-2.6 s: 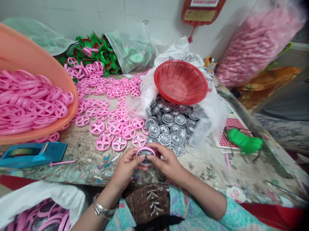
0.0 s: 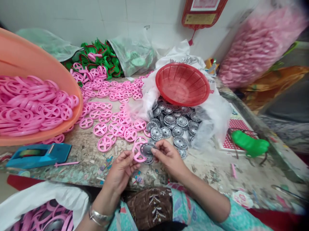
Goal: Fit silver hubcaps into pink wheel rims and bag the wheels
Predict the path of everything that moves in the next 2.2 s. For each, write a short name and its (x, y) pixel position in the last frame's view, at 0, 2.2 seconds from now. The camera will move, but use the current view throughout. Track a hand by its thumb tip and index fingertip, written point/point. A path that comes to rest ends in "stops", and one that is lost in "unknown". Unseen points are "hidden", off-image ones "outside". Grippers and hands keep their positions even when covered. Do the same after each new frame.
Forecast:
left hand: (135, 154)/(133, 154) (104, 174)/(107, 169)
right hand: (153, 149)/(156, 150) (168, 147)/(166, 146)

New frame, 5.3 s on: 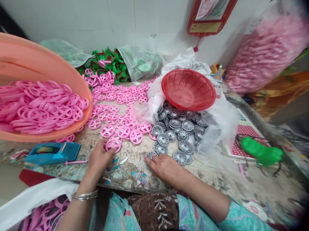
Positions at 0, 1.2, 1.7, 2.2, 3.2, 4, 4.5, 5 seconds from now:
silver hubcap: (151, 157) (149, 166) hidden hidden hidden hidden hidden hidden
pink wheel rim: (136, 137) (136, 137) (136, 137) (136, 137) (153, 153) (144, 161) hidden hidden
silver hubcap: (161, 148) (161, 148) (160, 147) (161, 150) (155, 152) (145, 161) hidden hidden
silver hubcap: hidden hidden hidden hidden (162, 144) (162, 144) (160, 145) (159, 152)
right hand: (155, 164)/(146, 157) (152, 164)/(150, 153) (161, 154)/(161, 150) (162, 153)/(164, 146) (159, 153)/(157, 146) (155, 165)/(150, 155) (159, 148)/(159, 140) (159, 156)/(159, 146)

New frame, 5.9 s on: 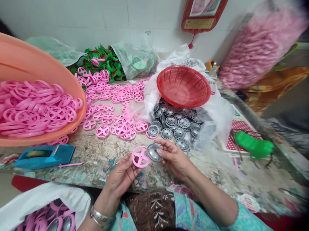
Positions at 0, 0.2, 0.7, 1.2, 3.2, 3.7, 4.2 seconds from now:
silver hubcap: (154, 152) (154, 157) (150, 168) (146, 159) hidden hidden hidden
pink wheel rim: (102, 131) (102, 131) (102, 131) (102, 131) (102, 131) (102, 131) (127, 152)
left hand: (135, 159)/(134, 156) (141, 158)/(142, 158) (141, 157)/(141, 149) (146, 158)/(142, 152) (72, 178)/(74, 175) (107, 133)/(101, 124) (127, 154)/(125, 149)
right hand: (156, 152)/(155, 143) (155, 158)/(152, 147) (154, 166)/(147, 158) (153, 161)/(147, 150) (155, 155)/(152, 148) (156, 155)/(151, 148) (163, 142)/(158, 139)

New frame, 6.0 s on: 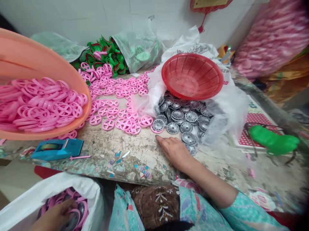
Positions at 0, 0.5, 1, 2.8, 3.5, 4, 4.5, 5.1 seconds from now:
pink wheel rim: hidden hidden hidden (151, 140) (151, 140) (149, 150) (148, 157) (149, 157)
silver hubcap: hidden hidden hidden (181, 148) (158, 138) (150, 148) (148, 154) (149, 159)
right hand: (162, 145)/(158, 139) (167, 147)/(162, 141) (166, 145)/(165, 145) (180, 152)/(176, 143) (161, 135)/(160, 132) (152, 145)/(150, 141) (151, 154)/(149, 148) (151, 157)/(150, 153)

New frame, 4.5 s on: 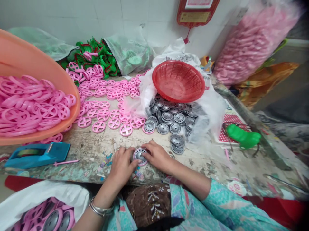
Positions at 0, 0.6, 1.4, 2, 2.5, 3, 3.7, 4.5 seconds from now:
pink wheel rim: (141, 157) (141, 157) (143, 161) (147, 164) (142, 161) stops
silver hubcap: (140, 155) (141, 159) (143, 162) (146, 166) (143, 163) (140, 160) (141, 162) (143, 162)
silver hubcap: (177, 140) (177, 140) (177, 140) (177, 140) (162, 142) (150, 141) (152, 145) (152, 145)
left hand: (138, 160)/(135, 149) (139, 161)/(138, 151) (141, 163)/(139, 154) (145, 166)/(143, 161) (142, 164)/(141, 160) (140, 161)/(140, 155) (142, 162)/(143, 158) (142, 163)/(145, 161)
right hand: (143, 154)/(141, 148) (143, 157)/(142, 153) (145, 158)/(141, 155) (153, 167)/(151, 160) (157, 160)/(158, 141) (148, 156)/(146, 143) (158, 122)/(163, 111) (157, 119)/(155, 111)

